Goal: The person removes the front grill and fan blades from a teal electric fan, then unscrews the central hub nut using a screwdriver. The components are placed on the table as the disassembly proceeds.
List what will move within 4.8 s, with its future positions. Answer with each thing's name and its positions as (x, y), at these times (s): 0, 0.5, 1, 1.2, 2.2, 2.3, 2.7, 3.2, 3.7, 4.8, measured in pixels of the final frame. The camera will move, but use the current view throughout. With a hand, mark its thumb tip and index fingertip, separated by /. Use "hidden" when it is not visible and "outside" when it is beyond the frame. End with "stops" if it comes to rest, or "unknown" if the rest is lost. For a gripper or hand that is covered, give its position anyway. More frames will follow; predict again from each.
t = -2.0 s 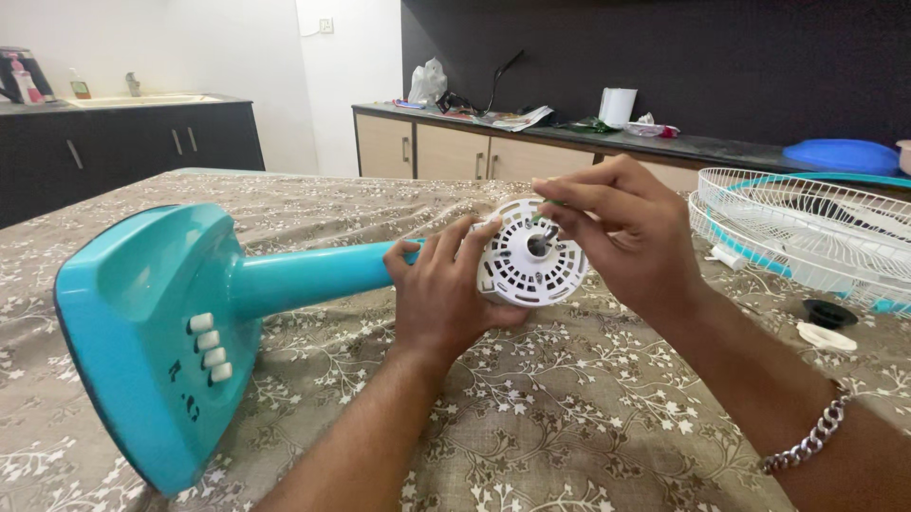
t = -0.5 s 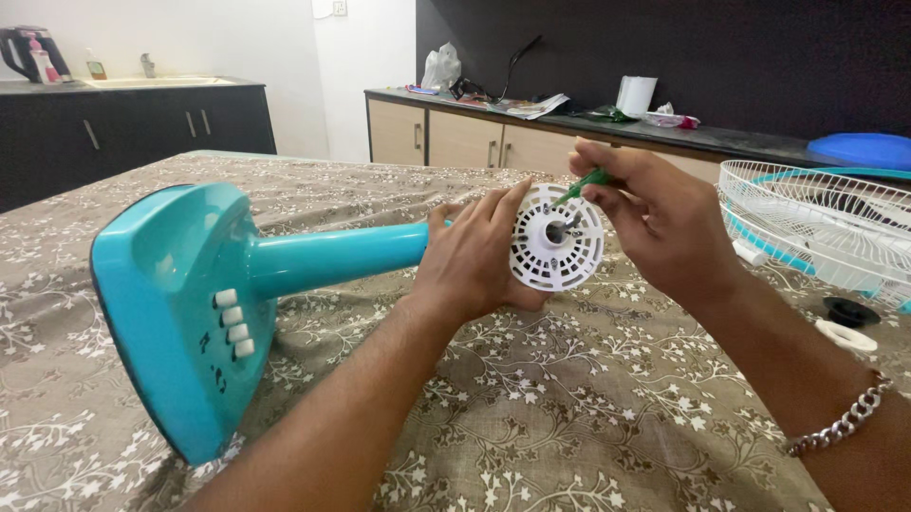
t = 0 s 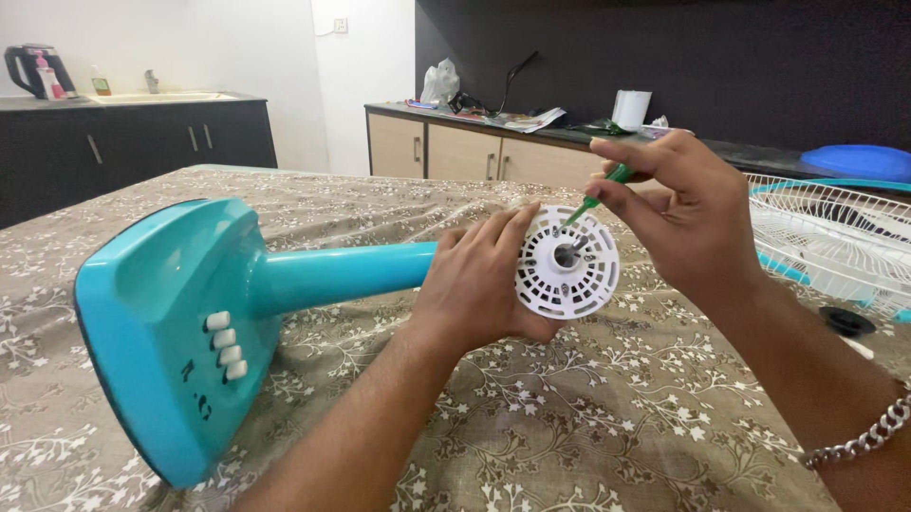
green-handled screwdriver: (598, 192) (591, 190) (593, 181) (591, 186) (593, 181) (593, 179) (589, 182) (578, 183) (588, 173) (682, 234)
left hand: (563, 334)/(530, 200) (554, 333)/(524, 200) (549, 333)/(526, 198) (551, 331)/(527, 198) (563, 327)/(528, 195) (561, 330)/(522, 199) (554, 328)/(527, 196) (558, 323)/(525, 194) (559, 322)/(524, 195) (537, 315)/(552, 186)
right hand: (599, 184)/(594, 142) (596, 211)/(578, 147) (591, 198)/(579, 133) (597, 202)/(567, 146) (593, 190)/(583, 155) (590, 184)/(579, 141) (590, 188)/(570, 148) (578, 196)/(553, 159) (585, 178)/(564, 121) (698, 182)/(664, 223)

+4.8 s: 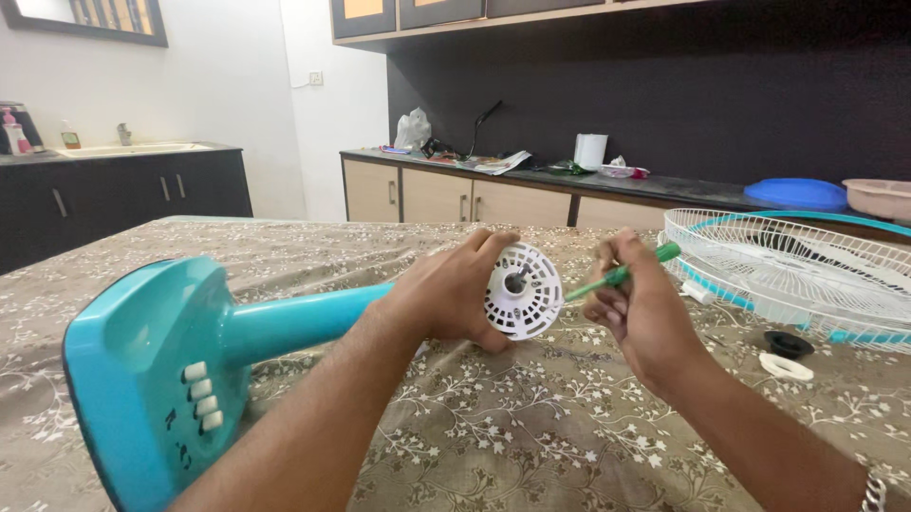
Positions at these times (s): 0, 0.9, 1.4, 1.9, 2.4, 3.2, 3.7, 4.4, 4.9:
green-handled screwdriver: (619, 274) (587, 350) (580, 337) (587, 338) (585, 336) (583, 347) (573, 332) (595, 346) (557, 325)
left hand: (500, 353)/(508, 233) (496, 356)/(508, 237) (499, 359)/(508, 244) (505, 366)/(514, 249) (504, 371)/(519, 254) (496, 374)/(525, 261) stops
right hand: (627, 229)/(603, 266) (589, 332)/(544, 344) (579, 321)/(540, 319) (579, 317)/(552, 321) (582, 318)/(553, 318) (571, 326)/(555, 347) (576, 320)/(554, 353) (574, 318)/(565, 326) (564, 331)/(579, 342)

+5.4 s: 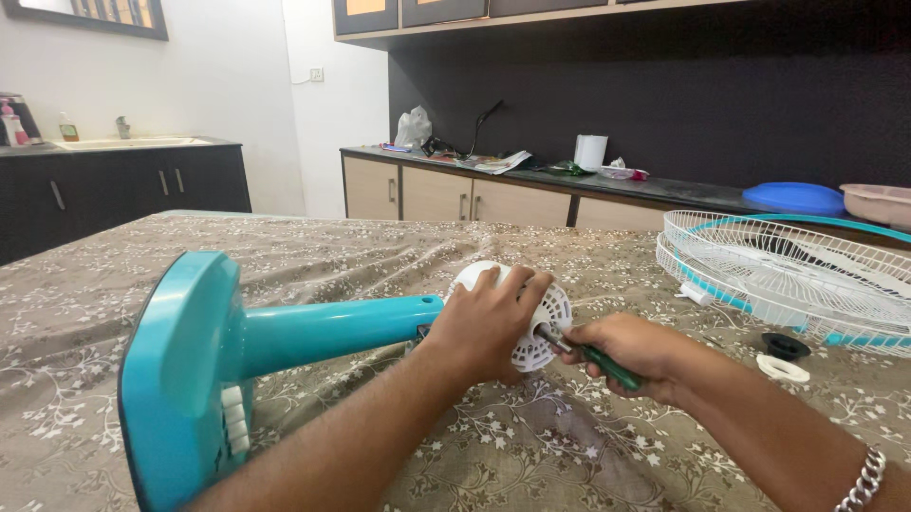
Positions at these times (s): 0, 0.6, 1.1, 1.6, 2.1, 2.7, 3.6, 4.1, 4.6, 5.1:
green-handled screwdriver: (598, 358) (584, 346) (585, 362) (584, 362) (581, 365) (586, 365) (596, 379) (592, 372) (589, 370) (557, 339)
right hand: (571, 332)/(572, 367) (566, 346)/(561, 357) (572, 331)/(563, 351) (570, 333)/(563, 349) (566, 332)/(569, 355) (559, 331)/(561, 353) (569, 335)/(570, 359) (570, 335)/(574, 355) (566, 334)/(571, 350) (567, 352)/(577, 345)

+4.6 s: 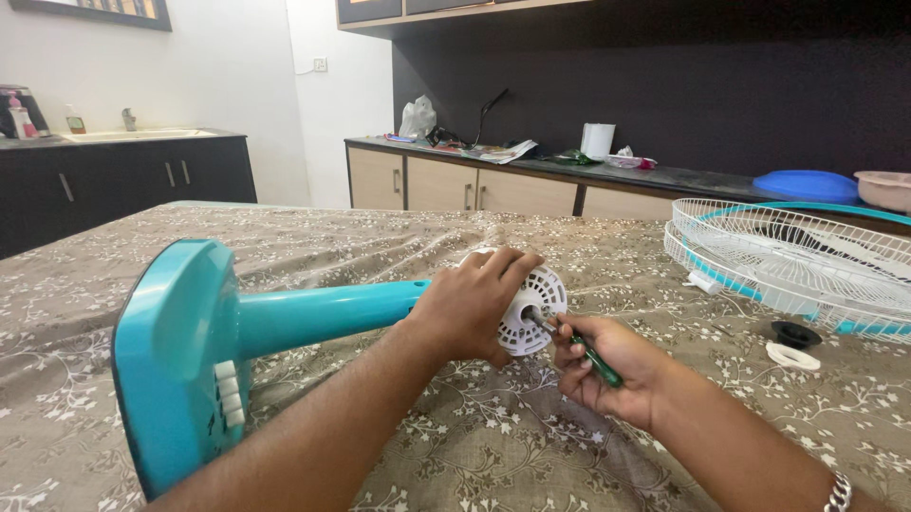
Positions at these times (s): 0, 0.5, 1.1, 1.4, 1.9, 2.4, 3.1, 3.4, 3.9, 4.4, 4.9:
green-handled screwdriver: (588, 351) (556, 322) (590, 351) (587, 348) (588, 349) (588, 349) (586, 346) (590, 344) (592, 349) (594, 351) (587, 345)
right hand: (565, 316)/(569, 331) (565, 334)/(576, 327) (564, 314)/(560, 338) (560, 312)/(561, 330) (558, 310)/(566, 331) (562, 311)/(564, 327) (557, 308)/(571, 328) (545, 310)/(541, 332) (560, 310)/(549, 326) (565, 314)/(579, 333) (558, 314)/(556, 339)

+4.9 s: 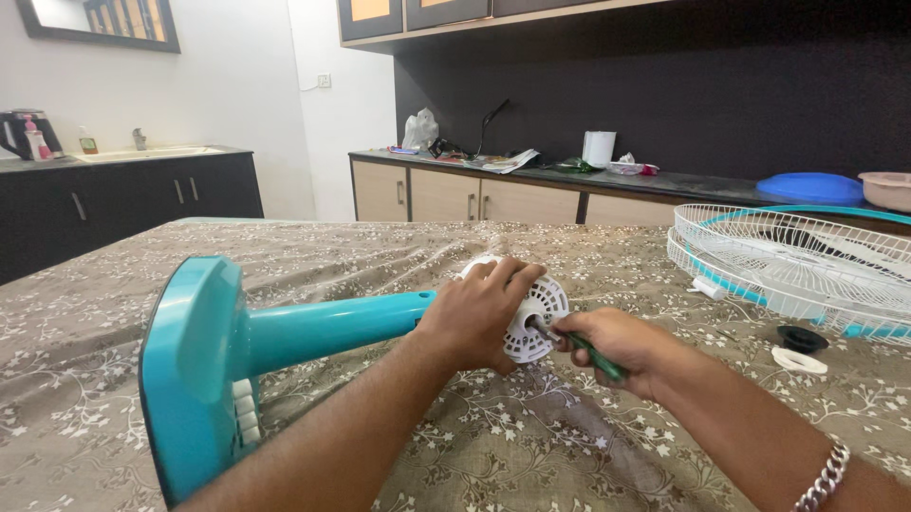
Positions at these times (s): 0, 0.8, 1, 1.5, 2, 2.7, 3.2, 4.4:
green-handled screwdriver: (589, 351) (601, 351) (597, 349) (562, 329) (589, 358) (562, 332) (593, 354) (589, 357)
right hand: (560, 322)/(559, 346) (575, 317)/(572, 339) (568, 319)/(568, 341) (563, 334)/(566, 352) (560, 328)/(553, 350) (552, 331)/(557, 346) (560, 319)/(552, 342) (569, 326)/(544, 327)

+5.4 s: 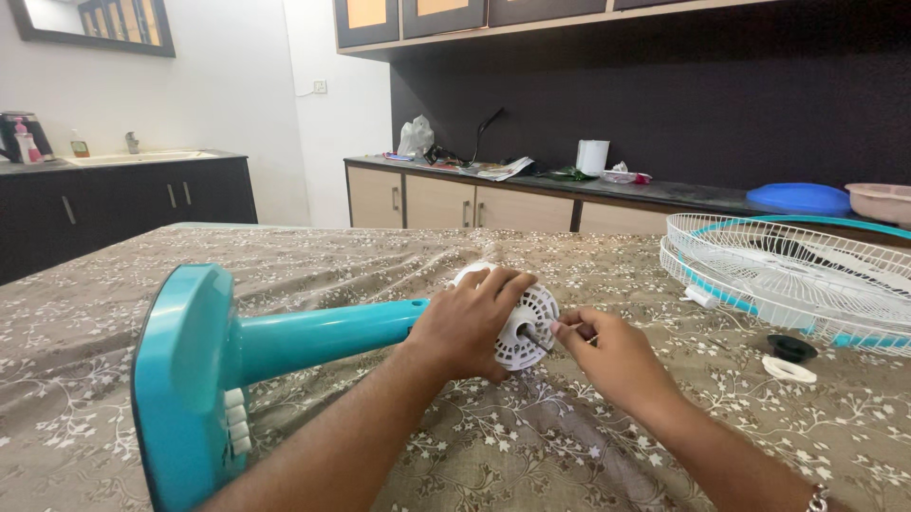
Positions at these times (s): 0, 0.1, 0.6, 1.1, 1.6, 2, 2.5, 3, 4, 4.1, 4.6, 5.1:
green-handled screwdriver: (581, 331) (581, 331) (594, 312) (584, 304) (578, 301) (568, 306) (580, 320) (576, 391) (554, 401) (553, 401) (558, 405) (566, 394)
left hand: (499, 379)/(527, 275) (502, 380)/(528, 272) (522, 372)/(514, 257) (528, 363)/(471, 268) (529, 368)/(473, 271) (529, 372)/(474, 275) (528, 375)/(479, 276) (514, 377)/(480, 271) (511, 396)/(484, 277) (515, 392)/(486, 278) (514, 385)/(495, 284) (512, 384)/(502, 280)
right hand: (556, 330)/(560, 330) (555, 325)/(552, 330) (593, 315)/(581, 301) (550, 314)/(552, 300) (546, 314)/(557, 305) (548, 316)/(556, 303) (581, 313)/(570, 312) (571, 368)/(547, 375) (545, 364)/(521, 366) (543, 365)/(521, 371) (544, 369)/(526, 376) (546, 367)/(529, 371)

